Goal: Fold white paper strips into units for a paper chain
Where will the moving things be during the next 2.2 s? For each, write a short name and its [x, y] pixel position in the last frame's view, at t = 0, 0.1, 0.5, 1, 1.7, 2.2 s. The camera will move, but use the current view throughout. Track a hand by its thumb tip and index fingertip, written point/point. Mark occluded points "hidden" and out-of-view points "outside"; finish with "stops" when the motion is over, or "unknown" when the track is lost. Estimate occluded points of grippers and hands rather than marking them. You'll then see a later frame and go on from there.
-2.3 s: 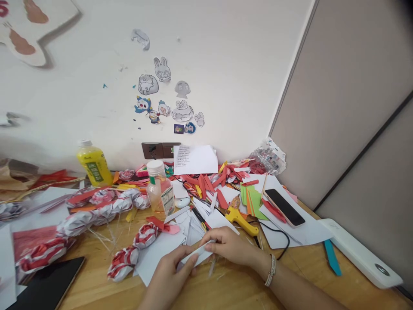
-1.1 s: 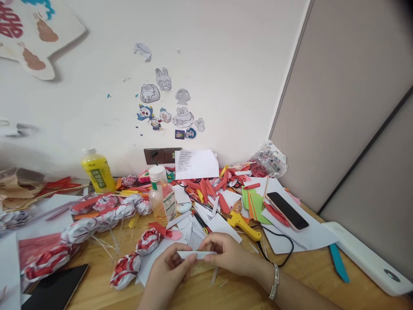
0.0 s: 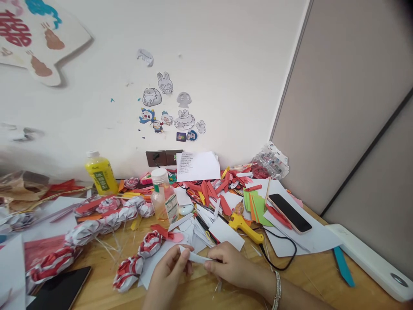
white paper strip: [196, 257] [195, 258] [194, 260] [195, 262] [184, 278] [189, 271]
right hand: [204, 265]/[215, 278] [204, 265]/[214, 277] [203, 266]/[219, 276] [203, 268]/[220, 278] [204, 286]/[218, 296] [200, 280]/[214, 288]

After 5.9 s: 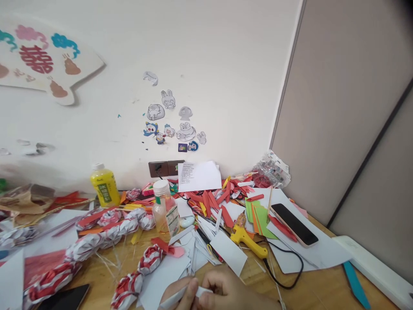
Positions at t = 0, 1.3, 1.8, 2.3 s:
white paper strip: [183, 294] [194, 279] [194, 274] [196, 268]
right hand: [199, 297]/[206, 305] [206, 276]/[217, 293] [207, 271]/[219, 288] [213, 258]/[219, 277]

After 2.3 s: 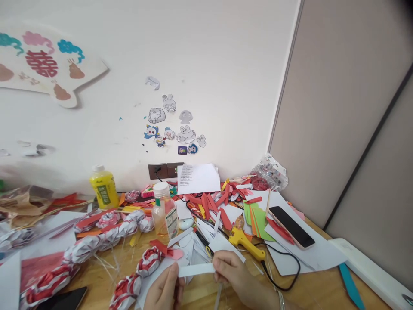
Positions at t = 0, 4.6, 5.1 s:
white paper strip: [196, 270] [202, 276] [202, 273]
right hand: [212, 259]/[218, 278] [211, 264]/[216, 272] [207, 269]/[212, 277]

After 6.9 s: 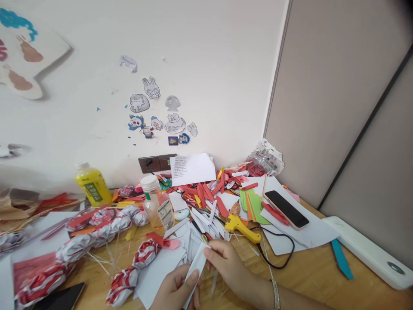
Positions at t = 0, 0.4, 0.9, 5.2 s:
white paper strip: [196, 268] [196, 268] [196, 268] [193, 278]
right hand: [204, 249]/[212, 267] [203, 250]/[212, 269] [203, 251]/[212, 270] [193, 287]/[197, 279]

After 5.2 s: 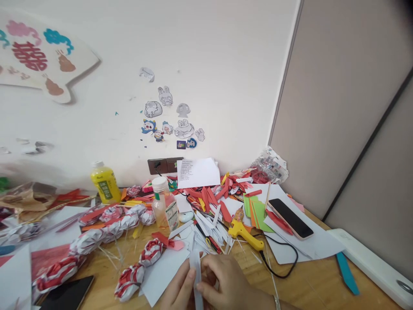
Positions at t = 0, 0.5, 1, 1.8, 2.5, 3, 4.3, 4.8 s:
white paper strip: [197, 279] [197, 284] [201, 291] [206, 294] [208, 299] [206, 286] [199, 247] [198, 247]
right hand: [197, 288]/[201, 281] [205, 267]/[200, 249] [205, 269]/[195, 266] [201, 272]/[201, 270] [205, 271]/[206, 277] [206, 265]/[199, 263] [207, 263]/[207, 268] [204, 269]/[203, 266]

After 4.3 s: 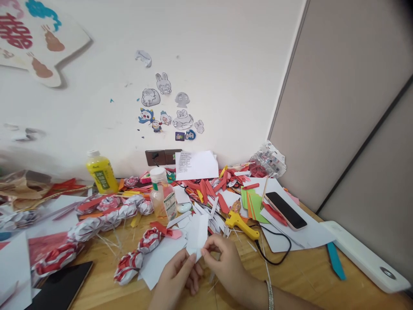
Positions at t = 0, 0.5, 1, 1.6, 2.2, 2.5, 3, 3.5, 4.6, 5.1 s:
white paper strip: [197, 236] [195, 236] [199, 239] [195, 236] [195, 269] [197, 269] [201, 277] [203, 276] [206, 275] [206, 278]
left hand: [201, 253]/[199, 269] [202, 254]/[198, 273] [202, 254]/[199, 270] [198, 251]/[191, 274] [196, 248]/[193, 259] [193, 247]/[196, 259] [200, 251]/[200, 264] [198, 251]/[195, 263] [199, 254]/[196, 266] [198, 256]/[195, 274]
right hand: [204, 251]/[204, 255] [201, 256]/[200, 253] [202, 258]/[200, 252] [206, 243]/[205, 233] [203, 257]/[194, 241] [202, 256]/[190, 248] [198, 257]/[195, 256] [199, 255]/[196, 259] [200, 255]/[195, 256] [200, 257]/[193, 254]

